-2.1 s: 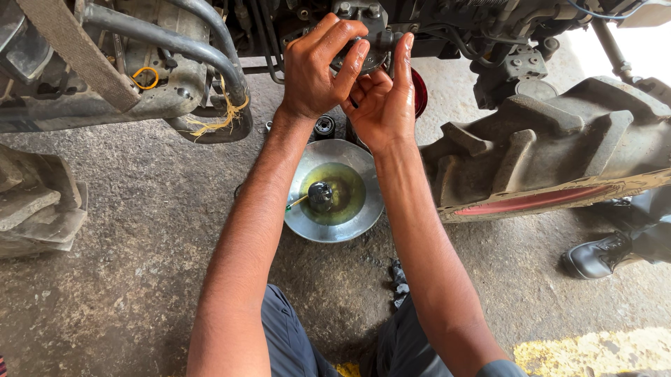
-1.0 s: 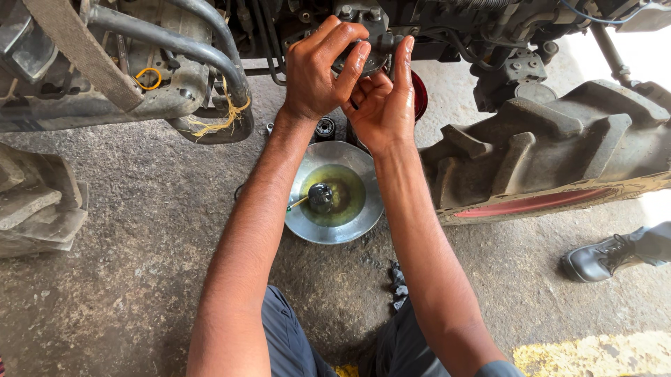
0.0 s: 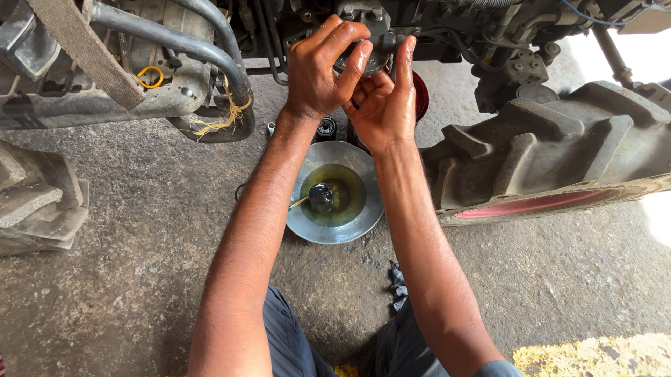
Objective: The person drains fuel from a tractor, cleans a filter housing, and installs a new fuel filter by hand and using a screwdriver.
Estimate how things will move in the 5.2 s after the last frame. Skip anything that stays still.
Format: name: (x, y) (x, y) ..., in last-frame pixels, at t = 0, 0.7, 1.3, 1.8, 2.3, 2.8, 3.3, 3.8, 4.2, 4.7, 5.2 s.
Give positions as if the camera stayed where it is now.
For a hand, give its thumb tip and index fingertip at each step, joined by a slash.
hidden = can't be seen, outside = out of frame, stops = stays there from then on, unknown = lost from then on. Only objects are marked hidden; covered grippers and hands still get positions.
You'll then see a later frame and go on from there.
left hand: (366, 41)/(364, 37) (366, 40)/(364, 37) (364, 40)/(362, 37) (357, 36)/(361, 38) (359, 34)/(362, 37) (360, 35)/(362, 39) (360, 36)/(361, 37) (360, 36)/(362, 38) (361, 41)/(361, 34) (363, 42)/(363, 35) (367, 64)/(367, 32)

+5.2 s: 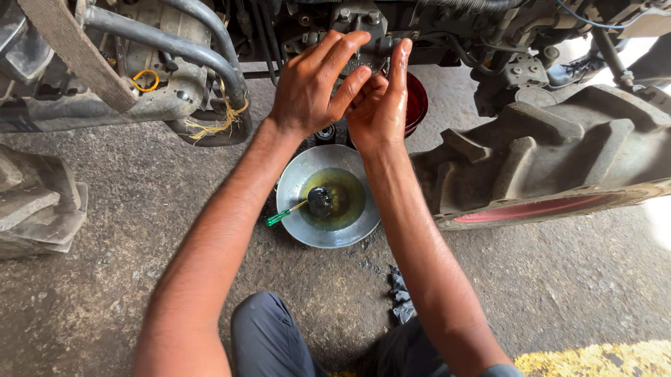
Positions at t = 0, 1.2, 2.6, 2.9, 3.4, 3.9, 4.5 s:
metal fuel filter bowl: (320, 200) (319, 199) (338, 140) (343, 141) (346, 140) (348, 141) (352, 147)
left hand: (364, 67)/(364, 35) (326, 208)/(315, 186) (316, 148)/(343, 146) (323, 144)/(343, 140) (321, 143)/(342, 138) (322, 141)/(347, 139) (327, 143)/(348, 142)
right hand: (412, 50)/(359, 66) (402, 51)/(353, 63) (336, 161)/(354, 127) (340, 163)/(360, 127) (340, 162)/(361, 127) (342, 162)/(361, 125) (343, 167)/(367, 127)

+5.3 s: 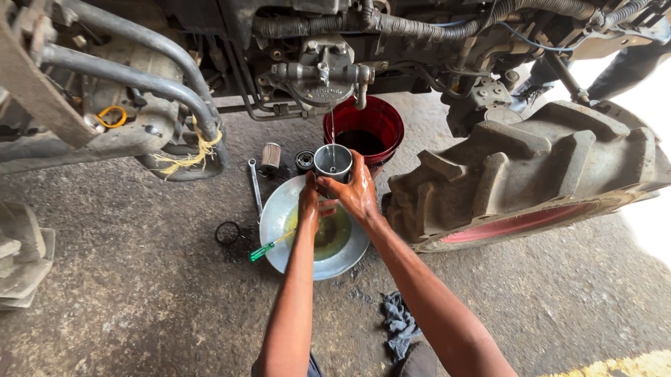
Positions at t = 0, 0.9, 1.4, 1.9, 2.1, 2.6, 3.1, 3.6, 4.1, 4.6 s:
metal fuel filter bowl: (332, 167) (330, 135) (331, 142) (329, 143) (329, 146) (329, 149) (329, 151) (327, 154) (328, 159) (321, 156)
left hand: (308, 173)/(325, 179) (308, 160)/(322, 153) (309, 164)/(323, 157) (308, 168)/(323, 159) (307, 167)/(323, 160) (308, 169)/(318, 161) (310, 174)/(311, 162) (305, 170)/(318, 163) stops
right hand: (321, 180)/(347, 150) (318, 160)/(347, 115) (322, 179)/(344, 142) (323, 180)/(342, 145) (321, 181)/(339, 148) (319, 166)/(347, 127) (324, 169)/(348, 124) (321, 166)/(347, 124) (319, 166)/(347, 125) (317, 191)/(333, 157)

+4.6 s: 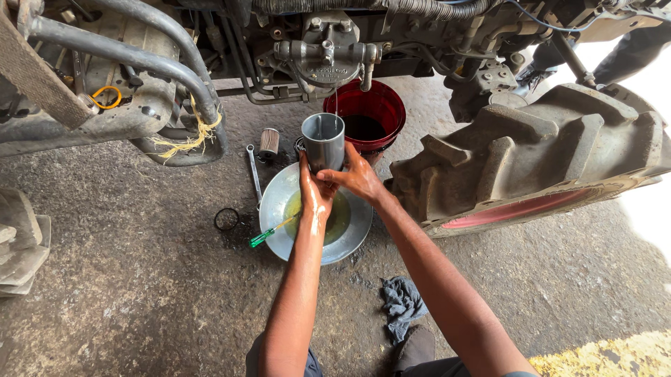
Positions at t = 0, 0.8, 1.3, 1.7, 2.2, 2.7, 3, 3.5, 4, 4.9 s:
right hand: (320, 176)/(336, 142) (321, 176)/(338, 158) (320, 176)/(341, 150) (321, 175)/(342, 149) (320, 178)/(342, 149) (320, 177)/(340, 150) stops

